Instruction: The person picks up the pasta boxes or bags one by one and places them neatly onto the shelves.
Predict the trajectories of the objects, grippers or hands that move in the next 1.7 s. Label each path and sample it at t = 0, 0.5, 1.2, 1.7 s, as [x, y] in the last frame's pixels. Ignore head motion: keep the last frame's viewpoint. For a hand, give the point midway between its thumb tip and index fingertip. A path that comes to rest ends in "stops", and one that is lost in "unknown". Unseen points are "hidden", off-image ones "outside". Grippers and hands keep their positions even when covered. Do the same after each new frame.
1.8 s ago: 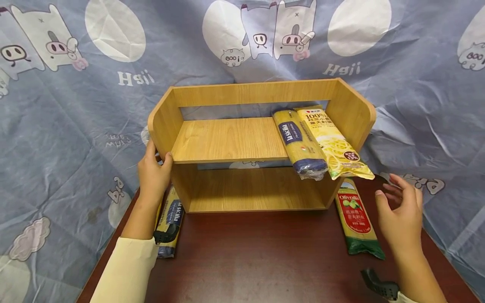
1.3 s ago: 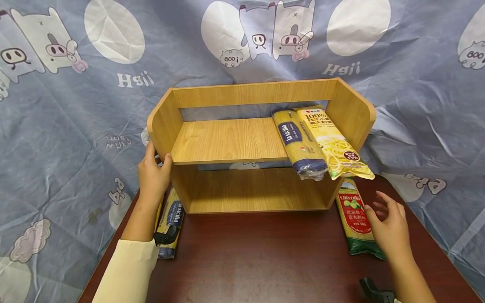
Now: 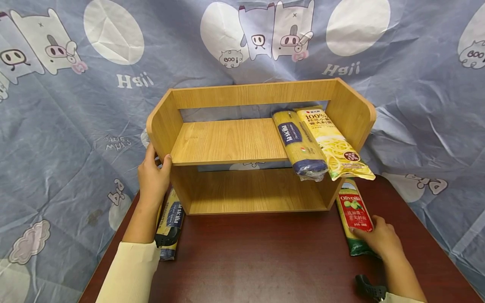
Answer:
right hand: [370, 223] [361, 231] [361, 223] [362, 219]

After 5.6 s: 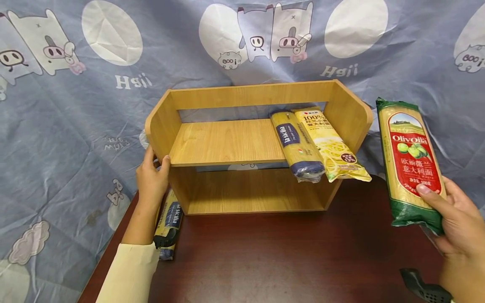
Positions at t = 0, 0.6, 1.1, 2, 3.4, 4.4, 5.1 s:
green and red Olivoila spaghetti bag: [411, 162] [408, 156] [386, 157] [331, 165] [275, 171] [268, 171] [265, 166]
right hand: [429, 180] [429, 176] [405, 177] [350, 178] [288, 183] [284, 184] [279, 182]

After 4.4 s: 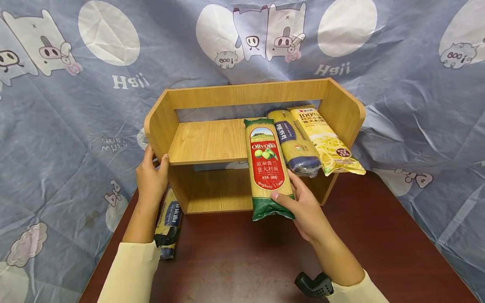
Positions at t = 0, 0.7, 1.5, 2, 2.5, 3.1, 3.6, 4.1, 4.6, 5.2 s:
green and red Olivoila spaghetti bag: [267, 167] [264, 161] [264, 158] [264, 158] [264, 158] [261, 145] stops
left hand: [167, 148] [167, 148] [167, 148] [168, 148] [167, 148] [167, 148] [168, 148] [165, 156] [154, 176] [143, 203]
right hand: [282, 179] [278, 177] [271, 188] [272, 191] [265, 193] [268, 174] [268, 170] [306, 152] [362, 121] [359, 113]

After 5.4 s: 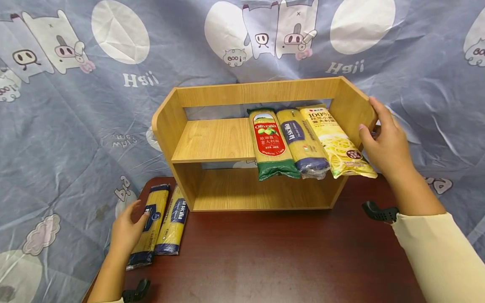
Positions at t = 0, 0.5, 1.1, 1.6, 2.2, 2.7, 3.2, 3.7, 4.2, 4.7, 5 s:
navy and yellow La Sicilia spaghetti bag: [151, 225] [151, 225] [150, 224] [151, 223] [150, 223] [150, 222] [150, 220] [149, 219] [149, 215] [148, 211] [149, 209]
left hand: [147, 208] [140, 223] [145, 231] [148, 233] [155, 240] [150, 237] [154, 230] [153, 227] [153, 223] [152, 218] [152, 215]

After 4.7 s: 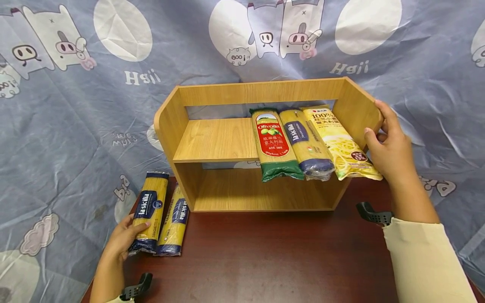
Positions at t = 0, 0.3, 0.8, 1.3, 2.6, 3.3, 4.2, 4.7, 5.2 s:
navy and yellow La Sicilia spaghetti bag: [149, 211] [151, 209] [148, 204] [146, 201] [137, 184] [133, 171] [146, 161] [173, 165] [193, 168]
left hand: [152, 218] [152, 216] [151, 211] [148, 209] [141, 202] [138, 192] [150, 184] [175, 187] [194, 186]

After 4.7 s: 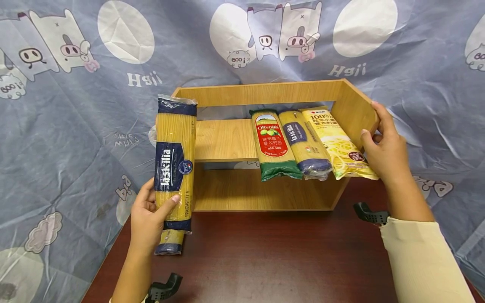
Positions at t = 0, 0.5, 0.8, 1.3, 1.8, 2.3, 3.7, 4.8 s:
navy and yellow La Sicilia spaghetti bag: [174, 165] [194, 168] [200, 167] [204, 161] [208, 158] [208, 159] [212, 159] [237, 148]
left hand: [176, 186] [194, 185] [201, 181] [206, 172] [209, 168] [205, 167] [222, 191] [247, 177]

